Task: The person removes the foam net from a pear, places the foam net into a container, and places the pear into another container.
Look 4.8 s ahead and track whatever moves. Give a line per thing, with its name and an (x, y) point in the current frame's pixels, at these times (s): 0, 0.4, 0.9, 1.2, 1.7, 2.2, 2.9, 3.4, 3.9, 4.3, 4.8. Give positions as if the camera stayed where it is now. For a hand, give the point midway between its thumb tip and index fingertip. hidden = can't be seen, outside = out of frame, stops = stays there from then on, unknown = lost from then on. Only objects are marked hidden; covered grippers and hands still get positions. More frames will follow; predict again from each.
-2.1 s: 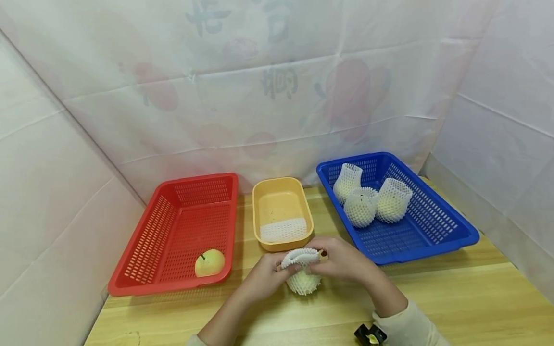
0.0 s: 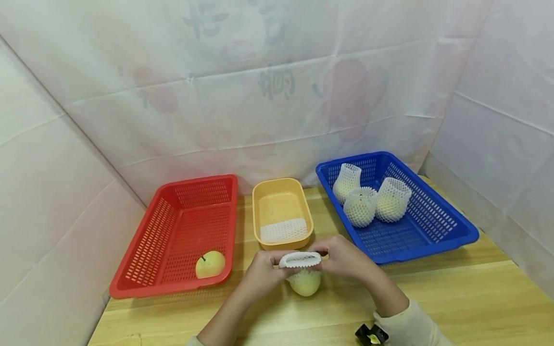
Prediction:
white foam net: (301, 264) (303, 261) (300, 259) (299, 254) (292, 247) (287, 242) (276, 227) (277, 212) (278, 201) (280, 202) (283, 205)
left hand: (305, 269) (304, 269) (302, 264) (300, 260) (294, 254) (285, 247) (271, 232) (270, 219) (266, 204) (269, 204) (277, 214)
right hand: (310, 268) (310, 265) (307, 266) (304, 258) (301, 252) (299, 249) (300, 220) (299, 206) (302, 194) (299, 203) (296, 208)

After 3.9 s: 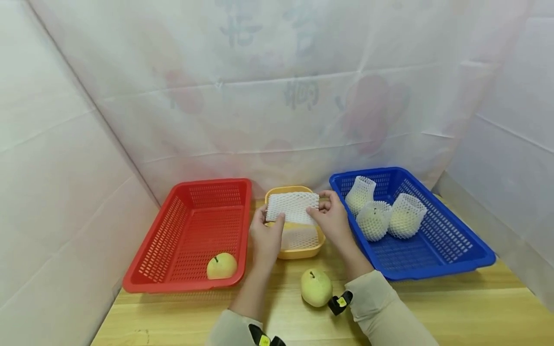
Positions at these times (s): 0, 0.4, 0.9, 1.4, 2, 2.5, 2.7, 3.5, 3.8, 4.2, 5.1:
yellow pear: (316, 287) (316, 287) (316, 287) (316, 287) (316, 287) (316, 287) (289, 285) (288, 294) (295, 294) (299, 294) (304, 287)
left hand: (280, 210) (282, 209) (289, 220) (297, 228) (296, 228) (295, 224) (296, 223) (309, 244) (301, 251) (305, 267) (311, 271)
right hand: (317, 202) (312, 211) (308, 216) (304, 220) (304, 229) (296, 249) (290, 267) (284, 288) (293, 291) (304, 298) (301, 290)

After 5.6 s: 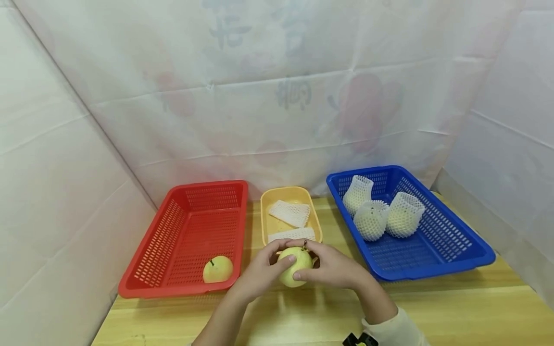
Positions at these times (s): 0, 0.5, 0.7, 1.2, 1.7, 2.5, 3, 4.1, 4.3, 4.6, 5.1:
yellow pear: (294, 267) (281, 252) (270, 247) (235, 240) (196, 231) (184, 262) (185, 272) stops
left hand: (300, 253) (284, 238) (275, 235) (248, 232) (206, 222) (190, 250) (194, 254) (241, 225) (282, 230) (334, 243) (376, 274)
right hand: (295, 262) (286, 248) (273, 244) (236, 239) (224, 246) (228, 262) (228, 263) (282, 231) (300, 224) (331, 218) (385, 199)

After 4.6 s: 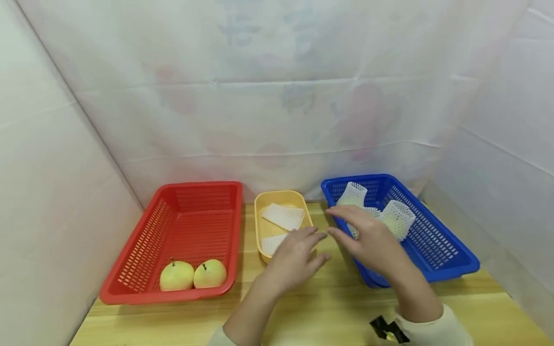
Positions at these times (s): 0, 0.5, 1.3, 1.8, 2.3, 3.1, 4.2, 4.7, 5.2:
yellow pear: (394, 226) (394, 226) (393, 229) (392, 232) (406, 235) (384, 246) (305, 288) stops
white foam net: (396, 220) (396, 220) (393, 226) (392, 230) (406, 232) (386, 243) (305, 282) stops
left hand: (334, 248) (373, 280) (371, 279) (373, 280) (373, 281) (355, 268) (322, 277) (314, 272) (311, 271)
right hand: (333, 223) (382, 206) (401, 212) (403, 221) (417, 217) (399, 230) (305, 266) stops

